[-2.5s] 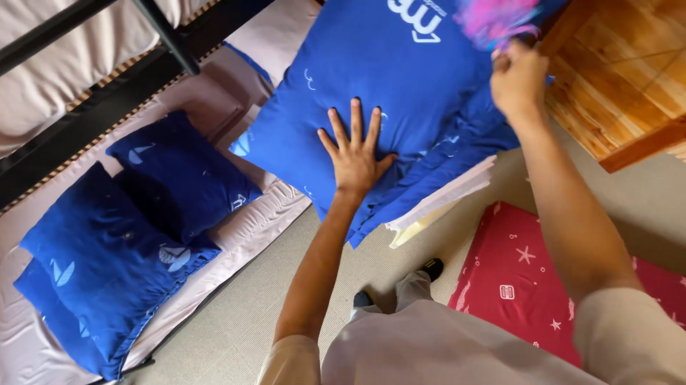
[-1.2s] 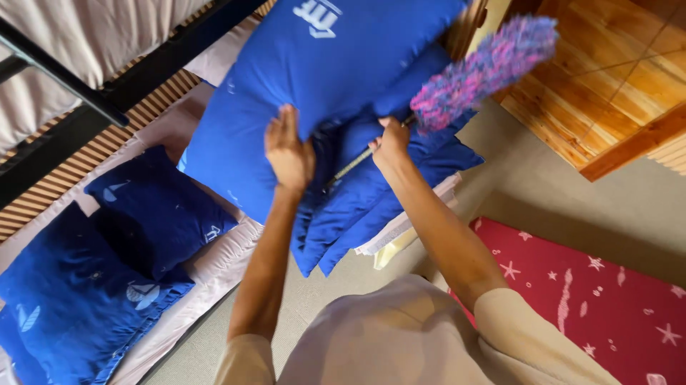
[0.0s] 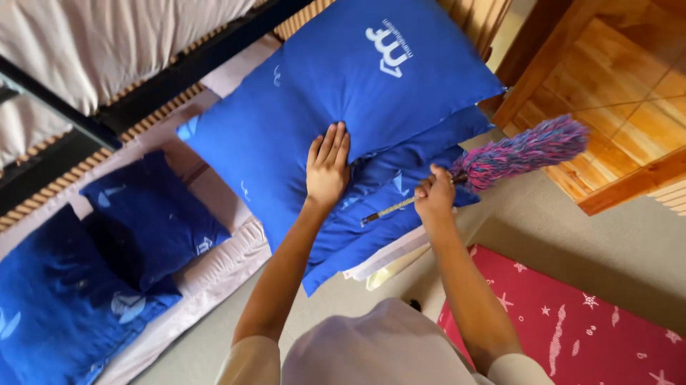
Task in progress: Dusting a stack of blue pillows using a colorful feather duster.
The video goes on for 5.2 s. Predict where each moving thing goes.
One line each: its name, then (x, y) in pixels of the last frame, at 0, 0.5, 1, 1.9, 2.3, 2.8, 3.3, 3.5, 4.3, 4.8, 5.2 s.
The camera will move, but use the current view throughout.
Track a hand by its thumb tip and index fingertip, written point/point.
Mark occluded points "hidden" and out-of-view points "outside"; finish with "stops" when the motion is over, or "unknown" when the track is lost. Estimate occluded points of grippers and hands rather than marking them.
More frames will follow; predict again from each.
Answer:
pink and purple feather duster: (504, 158) (507, 78) (535, 113) (635, 196) (474, 139) (548, 139) (454, 121) (574, 129) (590, 138) (642, 131) (593, 137)
blue pillow with white logo: (338, 102) (336, 120) (383, 114) (452, 130) (414, 135) (407, 142) (411, 138) (404, 140) (438, 137) (447, 121) (344, 224)
left hand: (346, 152)/(349, 132) (391, 185)/(385, 180) (274, 174)/(257, 166) (318, 198)/(318, 191) (317, 163)/(318, 152) (364, 150)/(358, 126) (364, 153)/(355, 129) (369, 155)/(359, 131) (322, 171)/(282, 175) (340, 197)/(341, 200) outside
right hand: (434, 163)/(443, 176) (428, 123)/(437, 131) (460, 133)/(466, 142) (618, 182)/(585, 174) (452, 209)/(449, 202) (526, 198)/(517, 209) (471, 202)/(469, 204) (543, 168)/(525, 188) (547, 172)/(565, 169) (594, 127)/(611, 128) (505, 175)/(529, 153)

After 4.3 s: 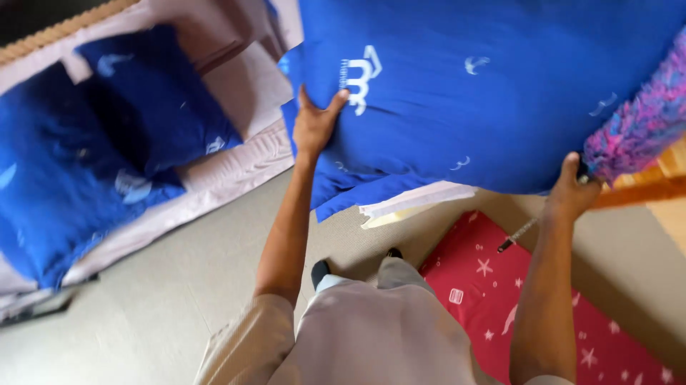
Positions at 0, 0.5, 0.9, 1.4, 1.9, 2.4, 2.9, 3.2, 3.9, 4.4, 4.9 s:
pink and purple feather duster: (635, 134) outside (662, 129) (277, 227) (263, 277) (170, 59) (221, 145) (234, 171) (397, 154) (453, 59) (419, 52)
blue pillow with white logo: (477, 91) (493, 69) (350, 148) (177, 342) (173, 325) (100, 139) (118, 92) stops
blue pillow with white logo: (343, 176) (343, 176) (343, 176) (343, 176) (343, 176) (343, 176) (343, 176) (343, 176) (343, 176) (420, 69) (422, 71)
left hand: (347, 95)/(299, 89) (370, 126)/(366, 130) (232, 305)/(240, 300) outside outside (87, 213)/(81, 213) (184, 233)/(179, 231) (192, 255)/(192, 245) (313, 157)/(308, 145) (358, 141)/(362, 120) (355, 145)/(357, 125)
right hand: (574, 158)/(592, 159) (649, 122)/(663, 128) (549, 148)/(582, 131) (275, 268)/(286, 266) (268, 309)/(279, 310) (166, 97)/(166, 92) (236, 180)/(239, 183) (264, 212)/(270, 216) (406, 222)/(404, 227) (489, 130)/(490, 141) (463, 113)/(464, 123)

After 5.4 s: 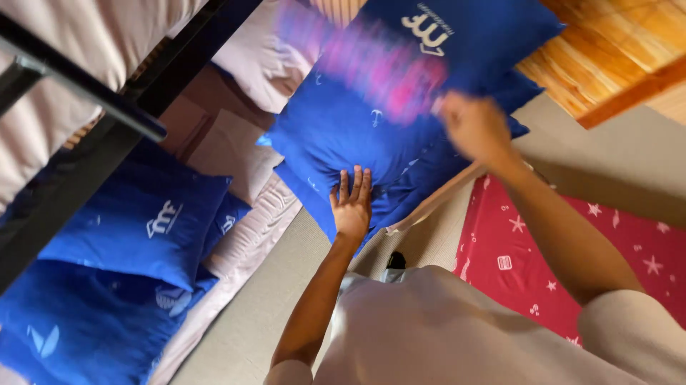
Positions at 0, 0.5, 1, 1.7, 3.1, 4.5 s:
pink and purple feather duster: (381, 70) (355, 103) (333, 122) (370, 53) (375, 107) (509, 60)
blue pillow with white logo: (402, 91) (392, 97) (394, 103) (393, 107) (392, 102) (362, 44)
left hand: (370, 188)/(367, 169) (377, 140)/(363, 122) (404, 160)/(389, 138) (402, 153)/(385, 124) (372, 170)/(343, 140) (355, 57)/(365, 21)
right hand: (442, 115)/(448, 122) (414, 148)/(420, 145) (394, 151)/(400, 149) (433, 106)/(427, 105) (416, 178)/(415, 176) (488, 151)/(478, 157)

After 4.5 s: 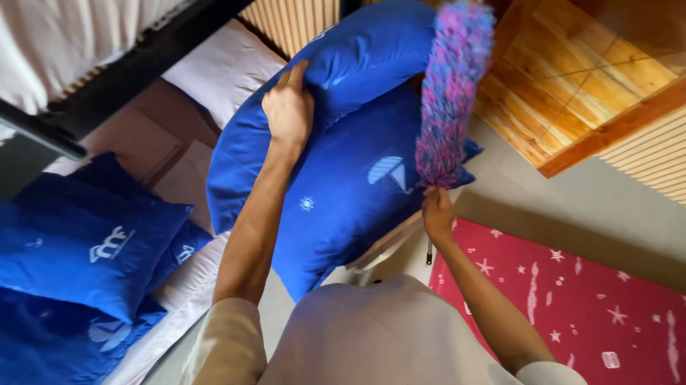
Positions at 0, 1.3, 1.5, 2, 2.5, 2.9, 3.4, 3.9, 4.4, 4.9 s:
pink and purple feather duster: (448, 107) (339, 148) (384, 112) (420, 143) (346, 165) (434, 178) (338, 174) (396, 133) (298, 206) (339, 214)
blue pillow with white logo: (316, 86) (368, 170) (357, 164) (354, 183) (356, 193) (348, 184) (346, 160) (342, 160) (342, 167) (349, 160)
left hand: (298, 95)/(305, 65) (358, 169)/(351, 145) (343, 169)/(334, 144) (310, 184)/(297, 158) (275, 207)/(258, 192) (271, 189)/(255, 182) (320, 183)/(321, 163) (320, 173)/(313, 149) (320, 171)/(313, 145) (320, 177)/(314, 150)
right hand: (435, 189)/(426, 194) (379, 206)/(379, 210) (414, 175)/(425, 188) (414, 178)/(421, 190) (356, 224)/(360, 229) (420, 208)/(419, 212) (388, 234)/(394, 241) (435, 211)/(435, 223) (379, 263)/(374, 264) (370, 289)/(370, 293)

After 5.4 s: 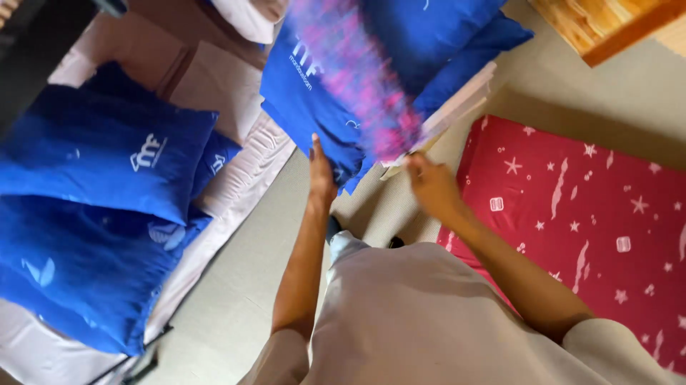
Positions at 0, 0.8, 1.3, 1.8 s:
pink and purple feather duster: (362, 86) (427, 13) (388, 65) (535, 53)
blue pillow with white logo: (375, 53) (397, 51) (420, 57) (417, 75)
left hand: (314, 131)/(314, 140) (327, 146)/(319, 152) (326, 147)/(293, 144) (337, 134)/(335, 128)
right hand: (407, 163)/(408, 170) (419, 69)/(411, 87) (405, 136)/(407, 136) (470, 85)/(472, 104)

